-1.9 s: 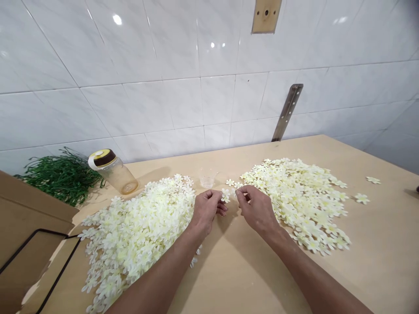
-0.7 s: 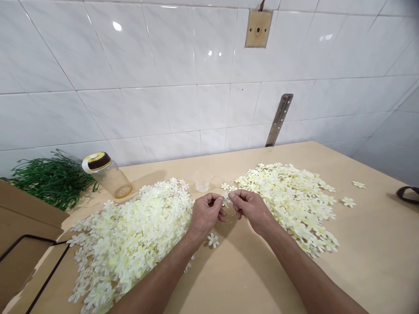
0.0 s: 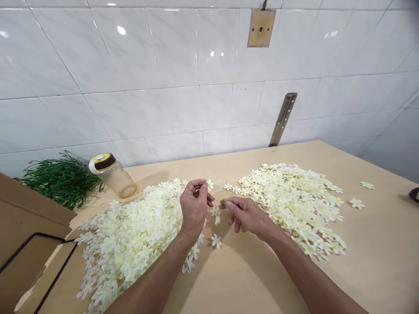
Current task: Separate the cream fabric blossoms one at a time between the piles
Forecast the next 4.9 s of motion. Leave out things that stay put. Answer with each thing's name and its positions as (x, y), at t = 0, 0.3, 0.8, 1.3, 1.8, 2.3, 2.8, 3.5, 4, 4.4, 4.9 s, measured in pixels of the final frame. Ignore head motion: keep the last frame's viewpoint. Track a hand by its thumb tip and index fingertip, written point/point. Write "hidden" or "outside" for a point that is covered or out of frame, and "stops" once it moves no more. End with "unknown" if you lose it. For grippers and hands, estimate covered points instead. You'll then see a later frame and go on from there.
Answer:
small stack of cream fabric blossoms: (209, 185) (208, 182) (211, 183) (230, 212) (232, 218) (230, 211) (222, 197) (229, 200) (228, 200) (228, 201) (228, 203)
left hand: (209, 185)/(207, 184) (206, 182)/(204, 181) (209, 183)/(206, 182) (231, 208)/(230, 206) (232, 216)/(233, 215) (228, 208)/(228, 206) (222, 195)/(219, 196) (230, 196)/(231, 204) (230, 198)/(230, 205) stops
right hand: (228, 202)/(227, 209) (225, 230)/(229, 241) (221, 215)/(214, 208) (241, 184)/(240, 190) (204, 195)/(207, 192) (202, 180)/(206, 182) (231, 194)/(230, 190) (232, 204)/(228, 198) (232, 202)/(229, 200) stops

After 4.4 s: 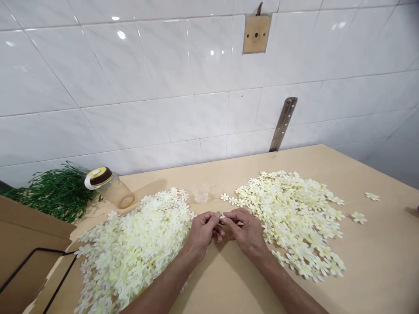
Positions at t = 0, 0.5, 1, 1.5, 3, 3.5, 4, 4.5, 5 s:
left hand: (222, 213)/(224, 223) (222, 214)/(224, 223) (223, 215)/(224, 222) (220, 212)/(221, 224) (223, 214)/(224, 222) (227, 217)/(226, 219) (227, 215)/(225, 217) (228, 219)/(228, 217) (225, 218)/(225, 217)
right hand: (226, 218)/(222, 218) (226, 218)/(221, 217) (227, 217)/(225, 220) (224, 218)/(224, 222) (225, 215)/(224, 222) (228, 214)/(229, 225) stops

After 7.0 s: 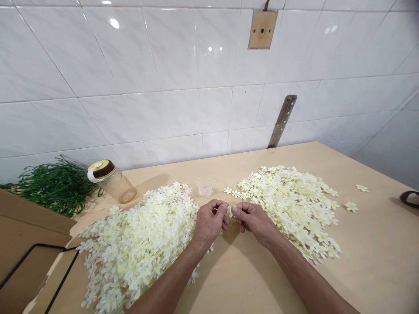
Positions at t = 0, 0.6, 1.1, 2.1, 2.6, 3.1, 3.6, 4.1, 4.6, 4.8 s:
right hand: (233, 208)/(237, 219) (235, 205)/(236, 217) (235, 206)/(238, 219) (230, 212)/(230, 210) (230, 210)/(231, 211) (233, 208)/(232, 212) (234, 208)/(234, 214) (231, 209)/(231, 212) (234, 207)/(235, 214) (234, 206)/(235, 216)

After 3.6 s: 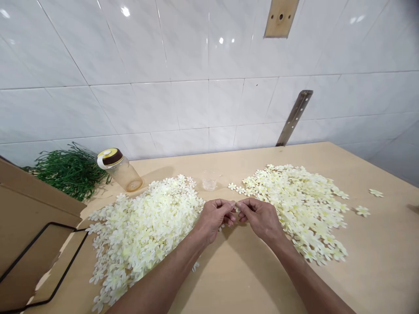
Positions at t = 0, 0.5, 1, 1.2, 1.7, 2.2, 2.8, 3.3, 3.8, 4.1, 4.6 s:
small stack of cream fabric blossoms: (236, 208) (235, 206) (236, 205) (236, 205) (236, 206) (228, 195) (233, 200) (234, 202) (233, 203) (227, 199) (230, 199)
left hand: (238, 202)/(235, 210) (234, 205)/(234, 210) (234, 205)/(234, 210) (234, 205)/(234, 210) (237, 206)/(234, 209) (228, 196)/(225, 199) (233, 200)/(231, 204) (235, 201)/(233, 204) (231, 201)/(230, 204) (225, 198)/(221, 201) (229, 198)/(225, 198)
right hand: (238, 203)/(238, 209) (235, 204)/(235, 207) (238, 201)/(238, 210) (238, 201)/(238, 211) (239, 202)/(238, 210) (243, 197)/(243, 206) (239, 203)/(239, 198) (239, 203)/(235, 202) (242, 197)/(240, 207) (242, 200)/(244, 206) (240, 214)/(236, 209)

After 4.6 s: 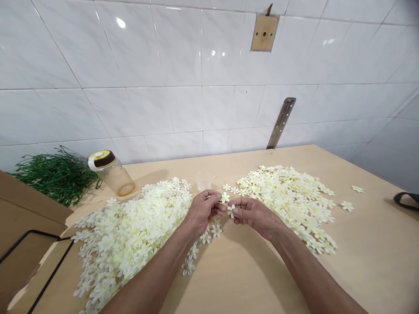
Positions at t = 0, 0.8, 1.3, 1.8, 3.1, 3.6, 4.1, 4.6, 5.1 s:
small stack of cream fabric blossoms: (225, 198) (234, 208) (231, 206) (238, 205) (234, 205) (227, 203) (230, 205) (231, 207) (233, 201)
left hand: (224, 196)/(220, 197) (224, 205)/(226, 201) (230, 199)/(229, 208) (225, 201)/(223, 205) (233, 201)/(229, 205) (224, 195)/(221, 196) (221, 193)/(219, 197) (222, 193)/(221, 199) (232, 200)/(229, 204)
right hand: (235, 211)/(231, 207) (234, 206)/(237, 207) (235, 204)/(235, 202) (235, 202)/(237, 200) (240, 198)/(238, 199) (231, 202)/(225, 205) (231, 206)/(235, 212) (233, 202)/(236, 215) (238, 197)/(237, 208)

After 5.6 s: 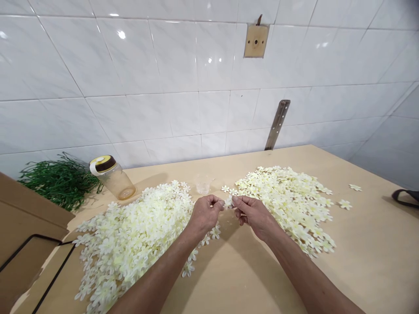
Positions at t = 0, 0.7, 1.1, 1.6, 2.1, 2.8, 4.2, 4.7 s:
small stack of cream fabric blossoms: (229, 202) (212, 193) (221, 205) (225, 204) (229, 204) (229, 203) (227, 206) (230, 207)
left hand: (223, 202)/(224, 208) (213, 190)/(215, 197) (218, 209)/(223, 200) (220, 206)/(226, 197) (225, 202)/(226, 209) (220, 198)/(221, 202) (222, 197)/(221, 204) (229, 201)/(228, 209)
right hand: (233, 198)/(233, 208) (222, 208)/(219, 213) (222, 207)/(222, 211) (227, 205)/(228, 210) (231, 204)/(231, 211) (231, 204)/(233, 211) (231, 201)/(234, 215) (232, 201)/(234, 215)

